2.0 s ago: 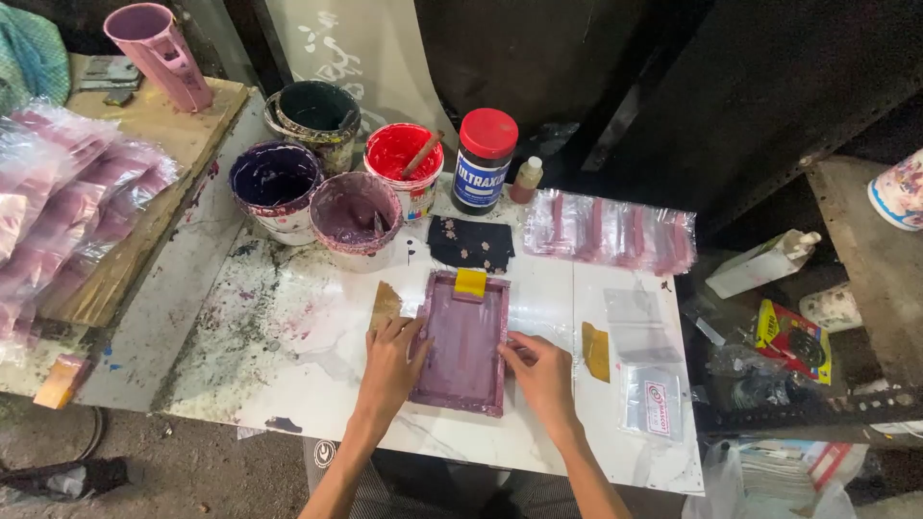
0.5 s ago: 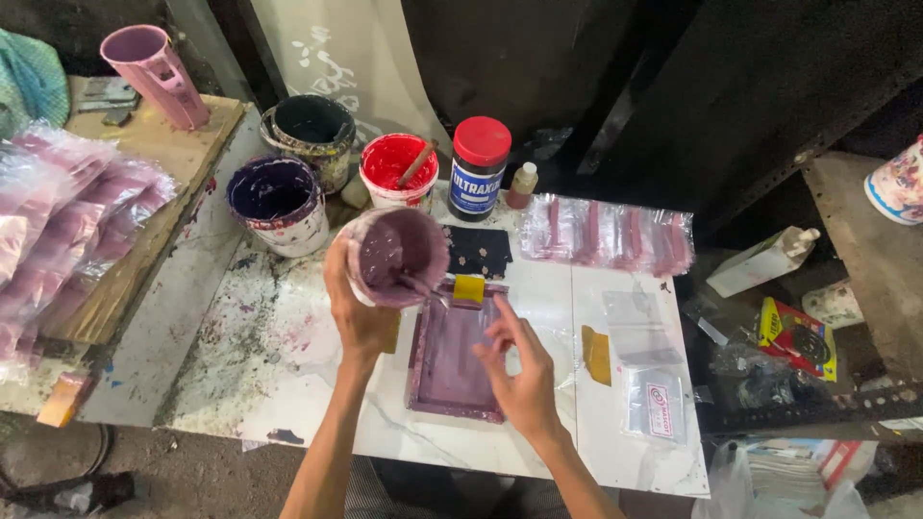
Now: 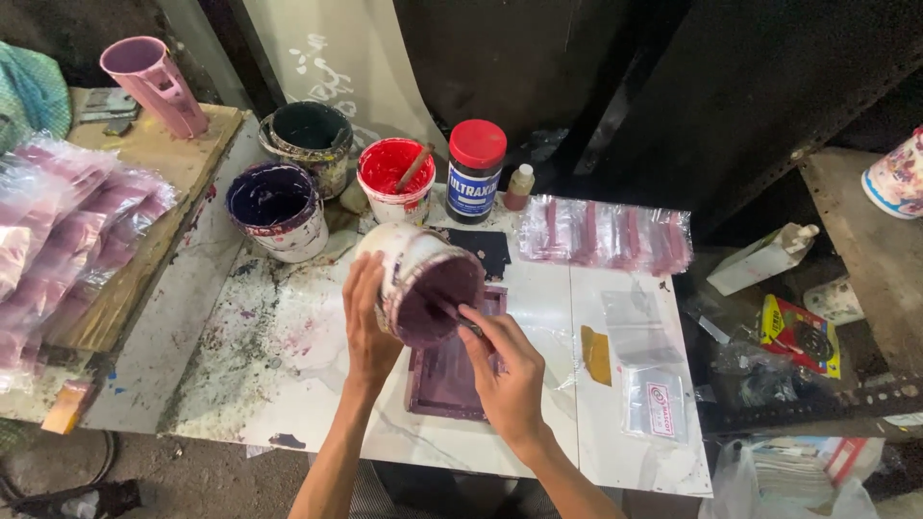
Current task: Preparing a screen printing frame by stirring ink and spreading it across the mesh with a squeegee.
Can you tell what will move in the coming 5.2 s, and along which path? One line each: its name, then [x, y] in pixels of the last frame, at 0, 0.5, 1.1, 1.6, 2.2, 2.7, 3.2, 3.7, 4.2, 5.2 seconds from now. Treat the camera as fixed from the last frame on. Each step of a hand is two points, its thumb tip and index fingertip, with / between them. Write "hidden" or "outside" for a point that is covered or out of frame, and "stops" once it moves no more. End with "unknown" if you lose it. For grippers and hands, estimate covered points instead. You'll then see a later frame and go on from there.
white tub of mauve ink: [420, 285] [429, 289] [436, 291] [442, 291] [454, 299] [457, 302] [457, 305] [454, 301] [454, 300] [422, 284]
mauve-coated stirring stick: [459, 316] [453, 312] [452, 315] [452, 316] [470, 301] [463, 305] [453, 325] [463, 327] [489, 313] [499, 301]
left hand: [430, 303]/[379, 273] [426, 301]/[394, 274] [436, 304]/[401, 273] [440, 307]/[403, 269] [446, 312]/[415, 270] [458, 327]/[422, 270] [455, 327]/[423, 272] [446, 320]/[418, 267] [452, 322]/[424, 271] [421, 300]/[386, 259]
right hand: [462, 334]/[460, 310] [472, 329]/[466, 314] [474, 338]/[465, 320] [476, 338]/[467, 322] [482, 336]/[477, 313] [481, 333]/[469, 313] [477, 351]/[458, 336] [495, 350]/[479, 338] [502, 341]/[501, 320] [571, 315]/[548, 311]

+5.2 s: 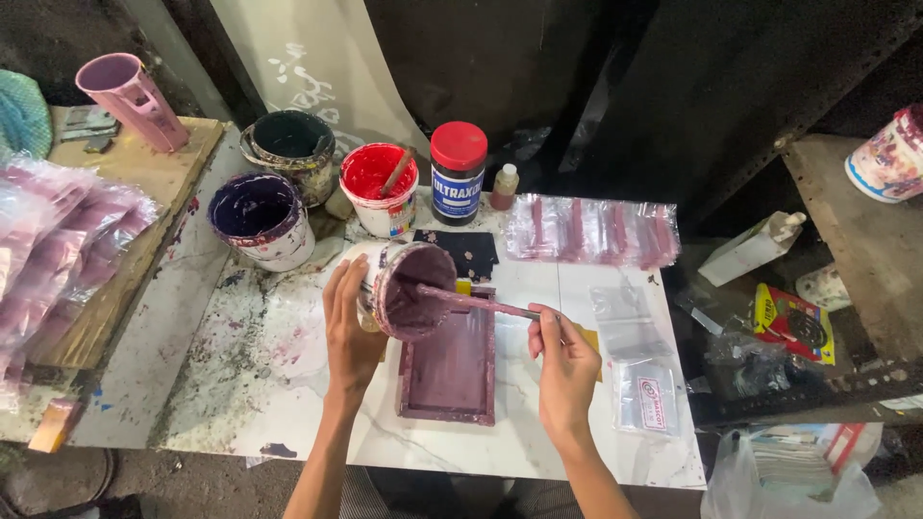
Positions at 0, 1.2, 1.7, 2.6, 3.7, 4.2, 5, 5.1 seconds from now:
white tub of mauve ink: [402, 290] [375, 287] [382, 289] stops
mauve-coated stirring stick: [479, 303] [491, 325] [492, 325] [503, 327] [498, 337] [505, 334] [489, 332] [489, 333]
left hand: [402, 306]/[362, 267] [387, 308]/[337, 270] [385, 310]/[340, 274] stops
right hand: [550, 313]/[528, 310] [536, 332]/[523, 327] [535, 338]/[522, 330] [546, 343]/[533, 339] [541, 369]/[527, 351] [546, 362]/[538, 349] [528, 357]/[519, 345] [526, 357]/[516, 345]

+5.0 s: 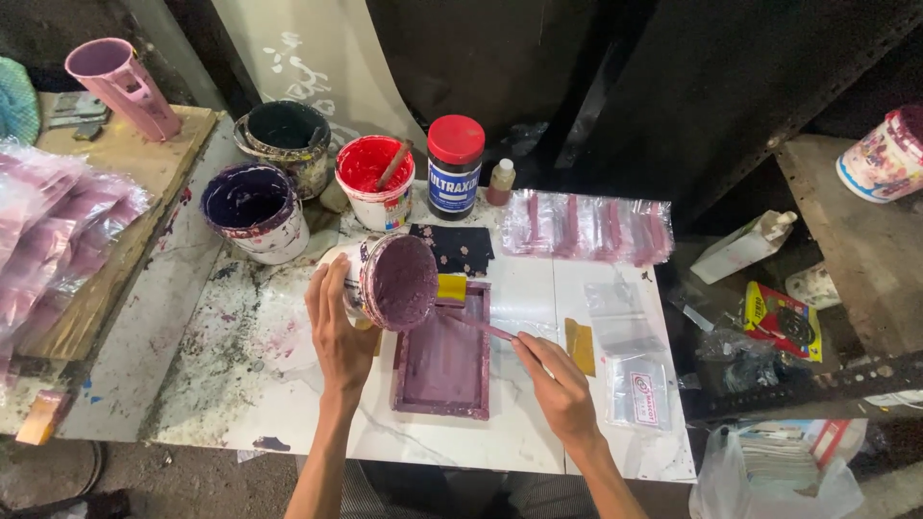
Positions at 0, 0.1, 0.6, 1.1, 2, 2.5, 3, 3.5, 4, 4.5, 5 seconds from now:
white tub of mauve ink: [385, 281] [386, 281] [386, 283] [384, 283] [385, 283] [383, 283] [413, 289] [340, 245] [328, 231] stops
mauve-coated stirring stick: [487, 327] [487, 328] [487, 329] [488, 327] [497, 327] [504, 309] [443, 302] [365, 250] [359, 231] [365, 223] [365, 223]
left hand: [390, 301]/[345, 264] [391, 301]/[344, 264] [389, 303]/[345, 265] [388, 304]/[343, 264] [389, 302]/[346, 264] [381, 306]/[343, 265] [412, 313]/[371, 269] [366, 267]/[292, 241] [373, 252]/[287, 237] [384, 300]/[312, 288] [418, 409]/[409, 318]
right hand: [525, 353]/[517, 340] [524, 353]/[514, 340] [526, 352]/[518, 340] [531, 352]/[521, 339] [541, 352]/[531, 338] [554, 339]/[552, 327] [483, 322]/[468, 310] [487, 340]/[488, 312] [486, 353]/[480, 326] [495, 311]/[488, 289] [456, 285]/[454, 271]

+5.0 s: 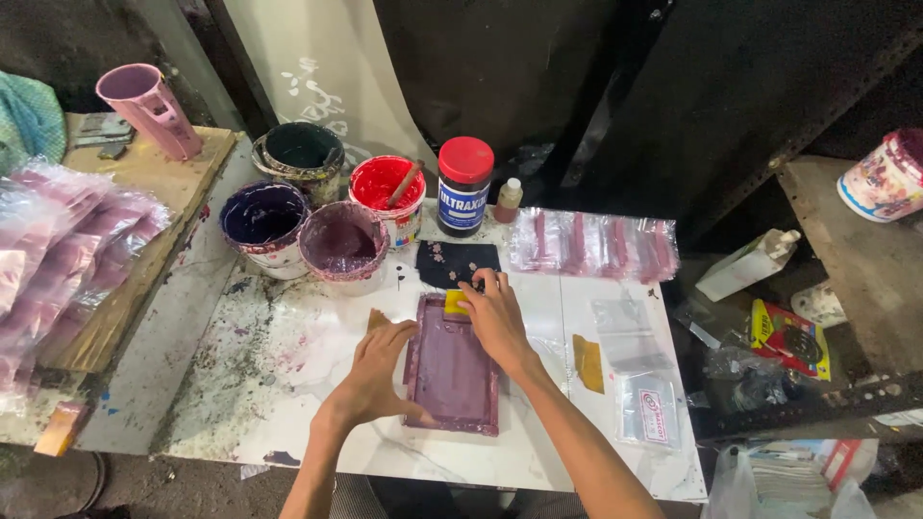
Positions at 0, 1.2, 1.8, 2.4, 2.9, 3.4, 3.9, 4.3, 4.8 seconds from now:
small yellow squeegee: [457, 304] [451, 401] [453, 320] [452, 392] [456, 333] [457, 306] [457, 319] [449, 382] [454, 371]
right hand: [464, 300]/[461, 287] [471, 425]/[451, 398] [457, 326]/[453, 323] [467, 407]/[456, 393] [486, 347]/[455, 331] [458, 307]/[453, 307] [459, 323]/[457, 319] [473, 397]/[455, 375] [485, 386]/[450, 366]

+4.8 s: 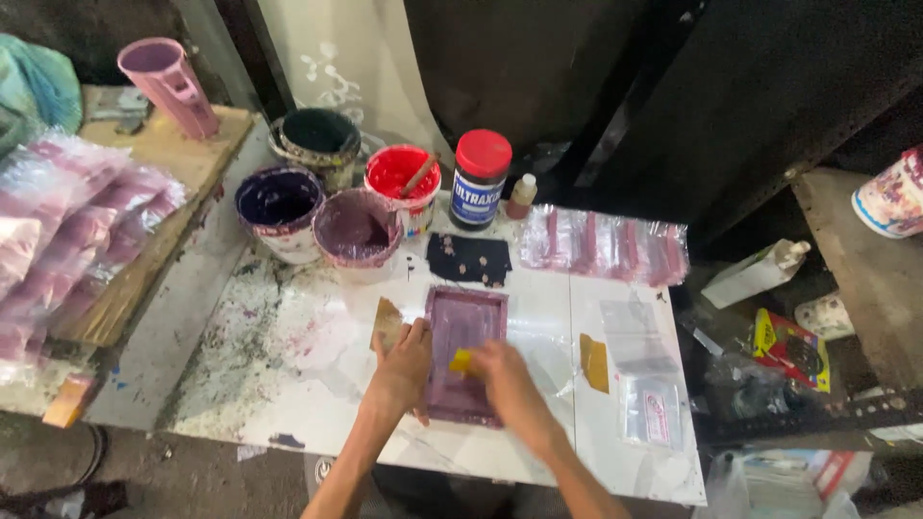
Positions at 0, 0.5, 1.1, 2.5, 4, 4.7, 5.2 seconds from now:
small yellow squeegee: [464, 362] [473, 296] [471, 293] [473, 295] [473, 295] [473, 295] [500, 297]
mauve screen printing frame: [466, 355] [466, 355] [466, 355] [466, 355] [466, 355] [462, 353] [489, 356]
left hand: [427, 428]/[427, 334] [426, 428]/[429, 338] [427, 394]/[428, 338] [382, 352]/[396, 365] [391, 349]/[402, 361] stops
right hand: [493, 379]/[459, 358] [478, 294]/[468, 288] [476, 291]/[468, 279] [492, 380]/[503, 346] [493, 383]/[504, 346] [492, 382]/[504, 345] [519, 381]/[533, 347]

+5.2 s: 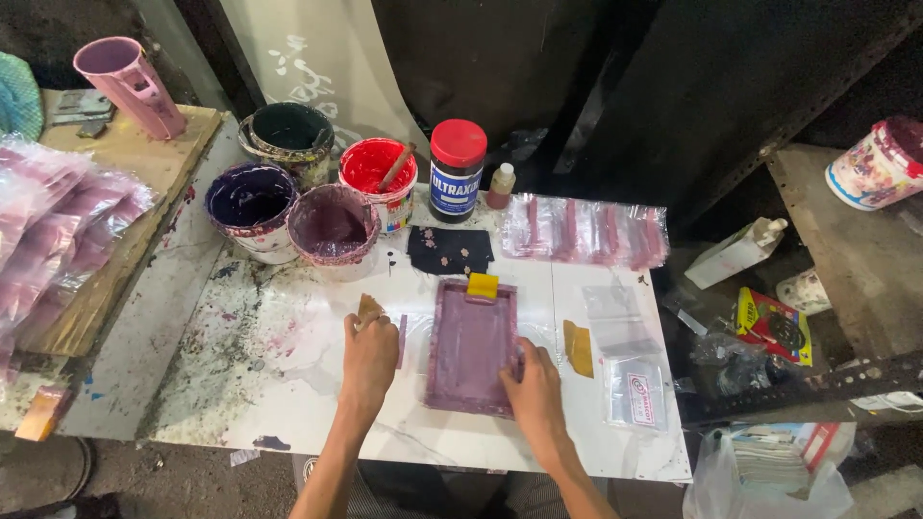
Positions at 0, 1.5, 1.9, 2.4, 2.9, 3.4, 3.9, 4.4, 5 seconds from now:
small yellow squeegee: [482, 288] [501, 293] stops
mauve screen printing frame: [473, 347] [494, 354] stops
left hand: [369, 350]/[387, 352] [376, 342]/[391, 349] [378, 341]/[390, 349] [375, 343]/[391, 350] [377, 341]/[392, 349] [378, 354]/[390, 356] [471, 405]/[463, 342] [470, 421]/[476, 345] [469, 419]/[473, 344]
right hand: [503, 371]/[516, 337] [529, 380]/[535, 347] [527, 380]/[535, 347] [528, 378]/[536, 347] [529, 377]/[535, 346] [529, 377]/[533, 345] [528, 296]/[524, 279] stops

